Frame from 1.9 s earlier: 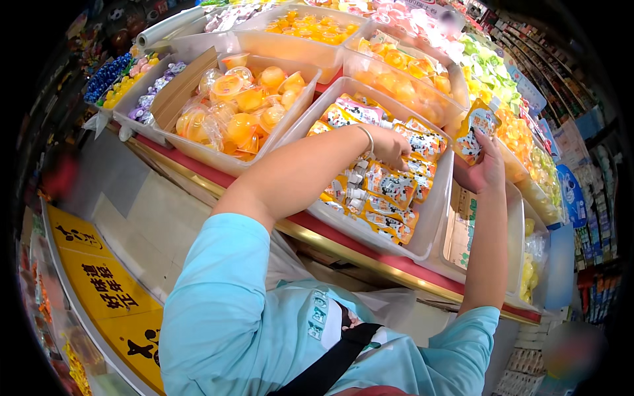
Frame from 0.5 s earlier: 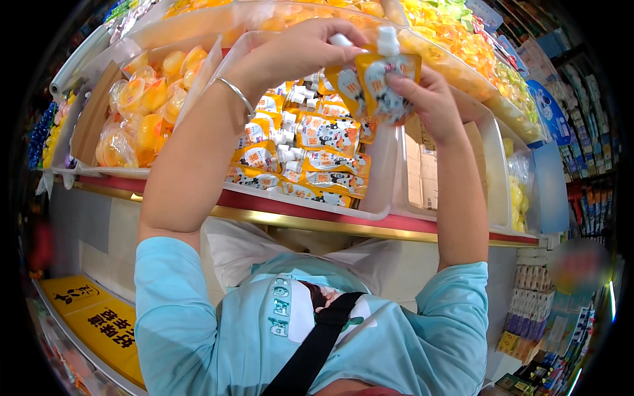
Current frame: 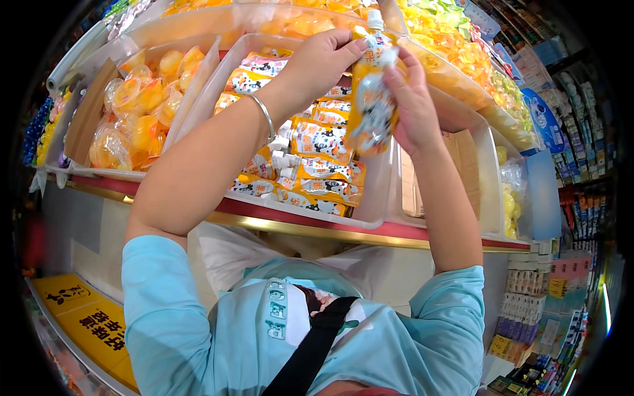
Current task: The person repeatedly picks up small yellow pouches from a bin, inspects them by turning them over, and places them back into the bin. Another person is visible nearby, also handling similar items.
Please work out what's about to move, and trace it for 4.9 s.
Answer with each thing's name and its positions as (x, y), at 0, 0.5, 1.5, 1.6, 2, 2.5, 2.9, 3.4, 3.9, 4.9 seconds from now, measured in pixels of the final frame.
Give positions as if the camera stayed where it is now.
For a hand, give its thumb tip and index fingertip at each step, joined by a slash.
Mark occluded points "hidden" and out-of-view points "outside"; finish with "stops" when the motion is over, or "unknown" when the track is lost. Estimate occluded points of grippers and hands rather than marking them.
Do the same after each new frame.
yellow spouted jelly pouch: (374, 101) (384, 99) (413, 165) (410, 163) (400, 145) (400, 143) (410, 145) stops
yellow spouted jelly pouch: (361, 67) (364, 117) (399, 151) (397, 148) (397, 126) (399, 123) (402, 123) (407, 124) (413, 125) hidden
yellow spouted jelly pouch: hidden hidden (355, 87) (355, 87) (355, 87) (356, 85) (356, 83) (379, 95) (403, 83) (400, 83)
left hand: (369, 42)/(370, 53) (394, 96)/(372, 60) (391, 230)/(402, 222) (390, 232)/(402, 222) (389, 234)/(400, 224) (383, 111)/(385, 88) (332, 97)/(333, 75) (355, 91)/(369, 80) (349, 66)/(342, 58) (406, 45)/(403, 48)
right hand: (391, 66)/(393, 50) (405, 59)/(395, 61) (423, 151)/(420, 147) (419, 148)/(417, 146) (409, 166)/(409, 126) (409, 158)/(408, 120) (401, 122)/(400, 101) (392, 97)/(404, 68) (409, 97)/(414, 95) (435, 84)/(382, 85)

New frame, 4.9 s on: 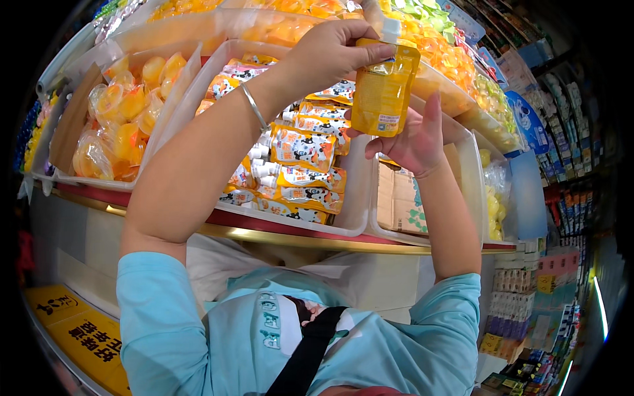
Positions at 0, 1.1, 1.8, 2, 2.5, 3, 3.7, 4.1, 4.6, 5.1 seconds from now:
yellow spouted jelly pouch: (382, 89) (388, 102) (405, 108) (399, 92) (382, 93) (405, 115) (392, 126) (395, 130) (383, 136) (382, 130)
left hand: (390, 51)/(386, 54) (384, 44)/(389, 58) (387, 50)/(398, 64) (382, 31)/(400, 52) (371, 43)/(380, 57) (406, 75)/(377, 66) (408, 85)/(365, 74) (415, 97)/(377, 77) (419, 104)/(391, 79) (369, 12)/(376, 48)
right hand: (418, 90)/(364, 92) (420, 90)/(363, 88) (435, 105)/(368, 99) (413, 84)/(382, 85) (409, 83)/(385, 84) (392, 105)/(361, 130) (384, 114)/(347, 137) (386, 118)/(347, 138) (427, 101)/(341, 114) (432, 103)/(338, 132)

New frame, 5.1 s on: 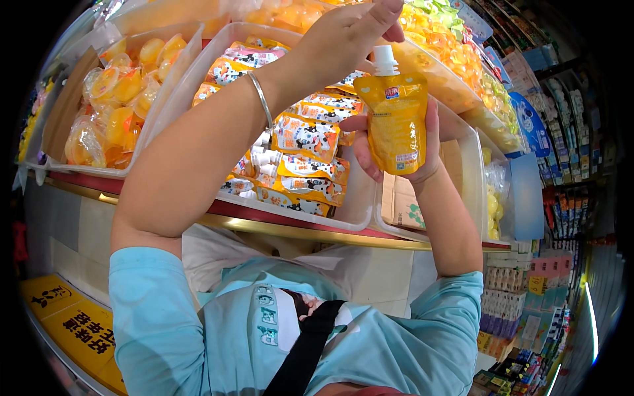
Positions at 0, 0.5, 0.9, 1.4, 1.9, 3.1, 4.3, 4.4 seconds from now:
yellow spouted jelly pouch: (396, 123) (416, 114) (414, 106) (423, 86) (404, 100) (417, 90) (422, 150) (429, 165)
yellow spouted jelly pouch: hidden hidden hidden (353, 77) (369, 97) (377, 45) (435, 135) (434, 154)
left hand: (389, 0)/(390, 38) (438, 95)/(445, 93) (419, 73)/(419, 71) (325, 80)/(325, 67) (396, 46)/(395, 34) (372, 11)/(381, 27) (414, 132)/(396, 137) (408, 127)/(392, 123)
right hand: (446, 99)/(346, 121) (369, 117)/(414, 81) (381, 108)/(415, 81) (425, 81)/(417, 81) (399, 95)/(395, 79) (434, 81)/(415, 69) (451, 112)/(443, 114) (450, 138)/(444, 141)

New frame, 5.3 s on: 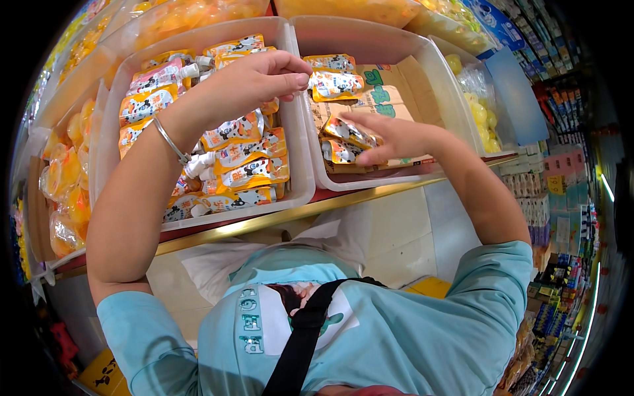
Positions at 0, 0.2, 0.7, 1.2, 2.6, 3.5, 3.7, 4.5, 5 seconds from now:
yellow spouted jelly pouch: (337, 86) (337, 86) (337, 86) (337, 86) (347, 79) (332, 110) (339, 119) stops
yellow spouted jelly pouch: (330, 63) (330, 63) (330, 63) (330, 63) (332, 64) (332, 92) (325, 84) (334, 99) (334, 99)
yellow spouted jelly pouch: (342, 152) (349, 164) (349, 164) (347, 170) (355, 169) stops
yellow spouted jelly pouch: (350, 132) (349, 143) (344, 127) (346, 150) (345, 142) stops
right hand: (365, 154)/(345, 117) (362, 164)/(339, 115) (368, 145)/(332, 106) (366, 181)/(341, 138) (333, 49)/(337, 47) (346, 117)/(322, 80) (342, 95)/(333, 81) (321, 110)/(325, 80) (311, 92)/(312, 76)

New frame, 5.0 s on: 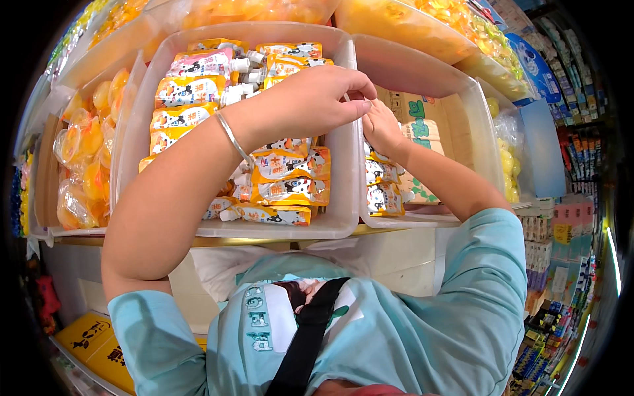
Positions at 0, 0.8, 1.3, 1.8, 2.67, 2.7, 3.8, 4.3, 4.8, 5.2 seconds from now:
yellow spouted jelly pouch: hidden hidden hidden hidden hidden hidden (300, 15) (304, 13) (291, 37) (293, 46)
left hand: (364, 103)/(365, 96) (345, 111)/(351, 97) (349, 103)/(344, 101) (351, 117)/(356, 107) (375, 101)/(375, 94) (378, 101)/(379, 92) outside outside (258, 8)/(290, 16) (262, 19)/(294, 27)
right hand: (352, 110)/(354, 93) (423, 119)/(450, 101) (419, 118)/(445, 99) (424, 119)/(444, 103) (439, 201)/(444, 200) (437, 200)/(443, 199) (330, 51)/(327, 53) (386, 26)/(361, 22) (328, 72)/(330, 29) (325, 77)/(322, 40)

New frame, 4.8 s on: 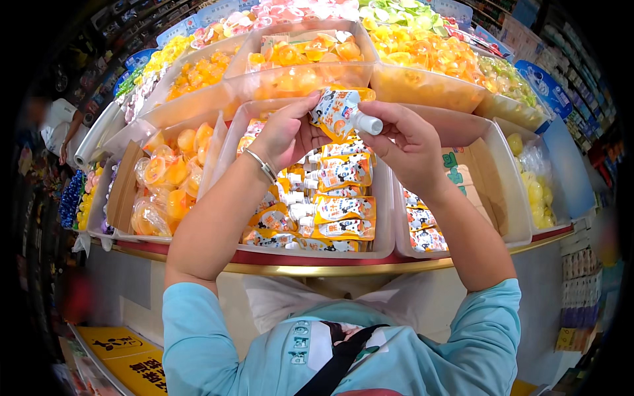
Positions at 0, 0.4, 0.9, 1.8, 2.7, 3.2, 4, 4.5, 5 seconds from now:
yellow spouted jelly pouch: (339, 113) (341, 119) (341, 124) (381, 141) (414, 161) (407, 162) (407, 162) (407, 162) hidden
yellow spouted jelly pouch: hidden hidden hidden (349, 173) (352, 166) (327, 101) (343, 107) (337, 99) (342, 124)
left hand: (314, 90)/(337, 95) (318, 99)/(341, 104) (326, 104)/(343, 113) (352, 136)/(360, 124) (346, 184)/(347, 148) (336, 99)/(336, 94) (325, 79)/(327, 87) (292, 76)/(306, 75) (314, 97)/(339, 101)
right hand: (364, 137)/(361, 108) (362, 141)/(357, 116) (362, 142)/(358, 120) (385, 144)/(373, 121) (408, 163)/(397, 146) (388, 98)/(382, 96) (393, 104)/(388, 105) (381, 111)/(377, 95) (364, 141)/(370, 122)

